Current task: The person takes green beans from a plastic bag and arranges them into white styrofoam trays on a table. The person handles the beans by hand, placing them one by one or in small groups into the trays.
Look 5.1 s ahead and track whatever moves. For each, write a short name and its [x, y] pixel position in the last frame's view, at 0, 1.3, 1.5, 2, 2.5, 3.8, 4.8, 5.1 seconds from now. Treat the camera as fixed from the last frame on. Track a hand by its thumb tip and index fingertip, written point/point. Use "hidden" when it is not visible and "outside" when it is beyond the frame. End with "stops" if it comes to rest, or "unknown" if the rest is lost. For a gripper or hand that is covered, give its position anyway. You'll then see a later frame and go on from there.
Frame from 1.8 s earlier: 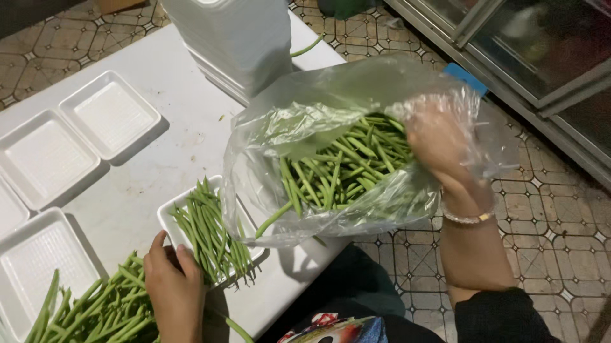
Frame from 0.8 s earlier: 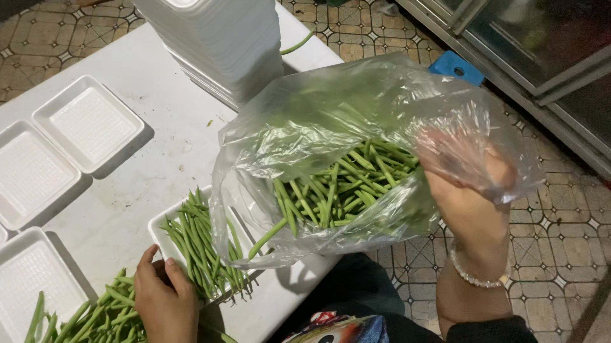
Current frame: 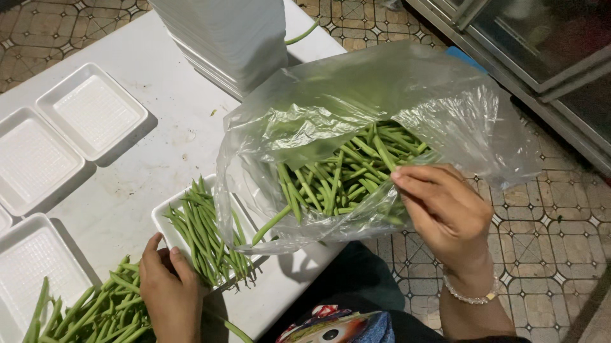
clear plastic bag of green beans: [353, 152] [353, 152] [353, 152] [353, 152] [362, 137] [337, 126] stops
green bean: [385, 154] [196, 281] [190, 261] hidden hidden hidden hidden hidden
left hand: [173, 251]/[157, 235] [177, 248]/[162, 229] [177, 248]/[163, 230] [178, 248]/[161, 231] [316, 148]/[292, 128] [171, 108]/[174, 99] outside outside
right hand: [398, 185]/[396, 177] [237, 305]/[239, 301] [214, 282]/[217, 283] [227, 303]/[223, 294] [427, 107]/[433, 43] [356, 205]/[355, 184] [216, 261]/[194, 269] [212, 267]/[200, 268]

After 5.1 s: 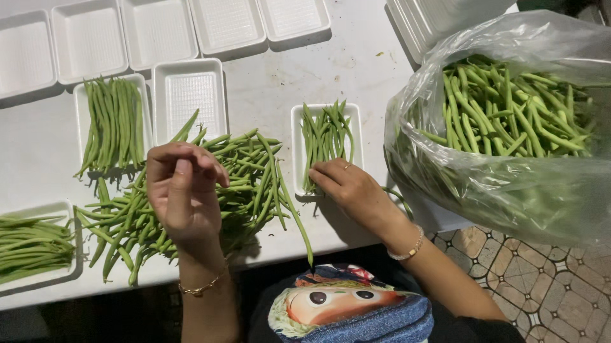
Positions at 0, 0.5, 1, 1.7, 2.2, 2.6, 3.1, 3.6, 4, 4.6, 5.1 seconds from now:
white foam tray full of beans: [327, 150] [327, 150] [325, 147] [326, 141] [161, 127] [11, 129] [37, 136] [25, 126] [25, 126] [25, 126] hidden
white foam tray: [190, 101] [190, 101] [190, 101] [190, 101] [190, 101] [190, 101] [190, 101] [196, 99] [182, 88] [128, 75] [341, 159]
left hand: [182, 162]/[186, 152] [220, 152]/[228, 144] [310, 159]/[304, 146] [296, 149]/[291, 135] [133, 146]/[128, 119] outside [8, 150]/[13, 134] [165, 81]/[151, 80] [153, 64]/[141, 64] [93, 113]/[65, 130] [301, 135]/[291, 133]
right hand: [322, 179]/[312, 174] [385, 197]/[365, 186] [339, 162]/[344, 145] [340, 154]/[360, 122] [329, 168]/[336, 134] [346, 177]/[350, 146] [348, 177]/[351, 145] [350, 192]/[354, 159] [370, 203]/[370, 171] [383, 211]/[381, 180] [430, 267]/[416, 244]

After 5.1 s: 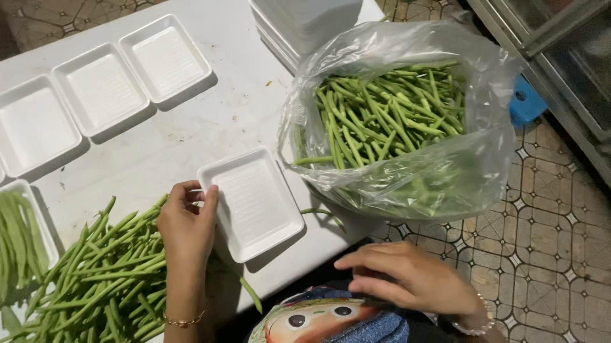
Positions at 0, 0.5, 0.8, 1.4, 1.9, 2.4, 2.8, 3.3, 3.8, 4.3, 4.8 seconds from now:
white foam tray: [251, 204] [265, 198] [265, 198] [265, 198] [265, 198] [265, 198] [265, 198] [265, 198] [272, 205] [266, 206] [262, 205]
small curved green bean: [324, 212] [324, 212] [318, 217] [302, 229] [144, 228] hidden hidden hidden hidden hidden hidden
thin bent green bean: hidden hidden hidden hidden hidden hidden [428, 85] [485, 87] [454, 113] [394, 202] [259, 206]
left hand: [212, 189]/[204, 188] [279, 206]/[280, 191] [298, 212]/[301, 207] [294, 217]/[301, 210] [144, 236]/[135, 238] [134, 243]/[108, 248] [145, 243]/[128, 235] [234, 209]/[219, 196] [240, 210]/[233, 208] stops
right hand: [354, 285]/[338, 265] [414, 202]/[414, 169] [410, 256]/[404, 239] [440, 183]/[442, 169] [449, 156]/[445, 144] [468, 124]/[449, 109] [463, 98]/[452, 102] [544, 102]/[539, 99] [493, 135]/[487, 132] [455, 258]/[449, 237] [288, 226]/[285, 225]

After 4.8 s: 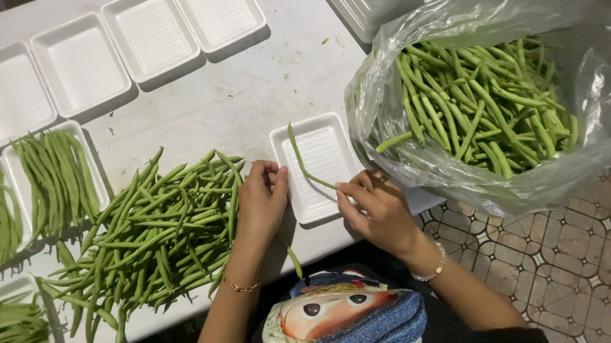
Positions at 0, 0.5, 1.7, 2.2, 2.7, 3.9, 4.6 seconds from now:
green bean: hidden hidden hidden outside outside [319, 169] [321, 172]
right hand: [339, 194]/[337, 193] [347, 205]/[343, 195] [533, 67]/[534, 56] outside outside [331, 203]/[319, 198] [468, 176]/[462, 158]

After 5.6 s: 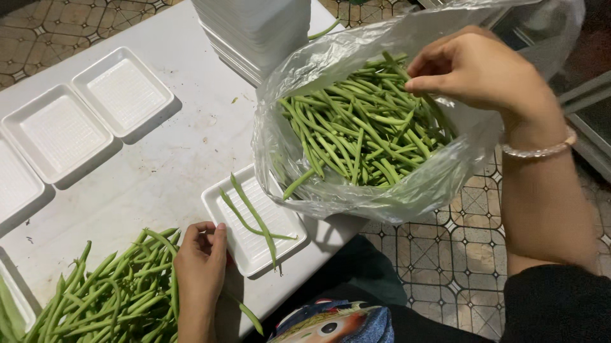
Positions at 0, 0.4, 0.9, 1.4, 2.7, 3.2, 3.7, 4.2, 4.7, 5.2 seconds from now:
long green bean with hooked tip: [420, 91] [457, 91] [481, 59] [370, 184] [256, 221] [248, 225] [248, 225] [256, 217] [254, 212] [253, 222]
left hand: [221, 227]/[219, 231] [222, 228]/[220, 231] [223, 228]/[221, 232] [222, 229]/[218, 230] [223, 229]/[220, 230] [242, 235]/[206, 220] [242, 232]/[205, 220] [250, 224]/[237, 235] [241, 221]/[233, 230] [208, 214]/[207, 216]
right hand: [408, 89]/[411, 82] [445, 92]/[446, 73] [494, 40]/[471, 43] [382, 157]/[390, 122] [245, 207]/[247, 199] [292, 252]/[279, 238] [286, 256]/[278, 243] [260, 231]/[264, 215] [265, 225]/[268, 212] [371, 193]/[354, 182]

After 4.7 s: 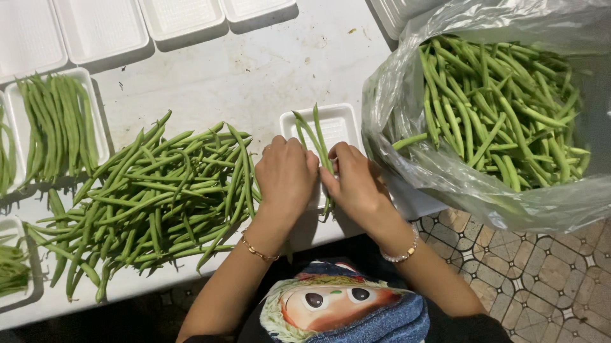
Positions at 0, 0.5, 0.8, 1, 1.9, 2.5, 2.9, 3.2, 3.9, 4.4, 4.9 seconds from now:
green bean: hidden hidden hidden hidden hidden hidden hidden [570, 69] outside [479, 209] [339, 151]
left hand: [308, 155]/[296, 160] [292, 132]/[288, 134] [286, 128]/[283, 128] [287, 127]/[283, 128] [290, 132]/[287, 132] [301, 140]/[300, 140] [301, 140]/[300, 140] [301, 140]/[299, 139] [300, 139]/[299, 140] [285, 131]/[284, 126] [286, 129]/[288, 123]
right hand: [324, 169]/[332, 159] [522, 178]/[504, 159] [578, 112]/[565, 103] [564, 115]/[551, 108] [570, 121]/[542, 128] [522, 101]/[517, 107] [518, 102]/[513, 106] [573, 88]/[565, 91] outside [509, 266]/[519, 238] [350, 188]/[340, 177]

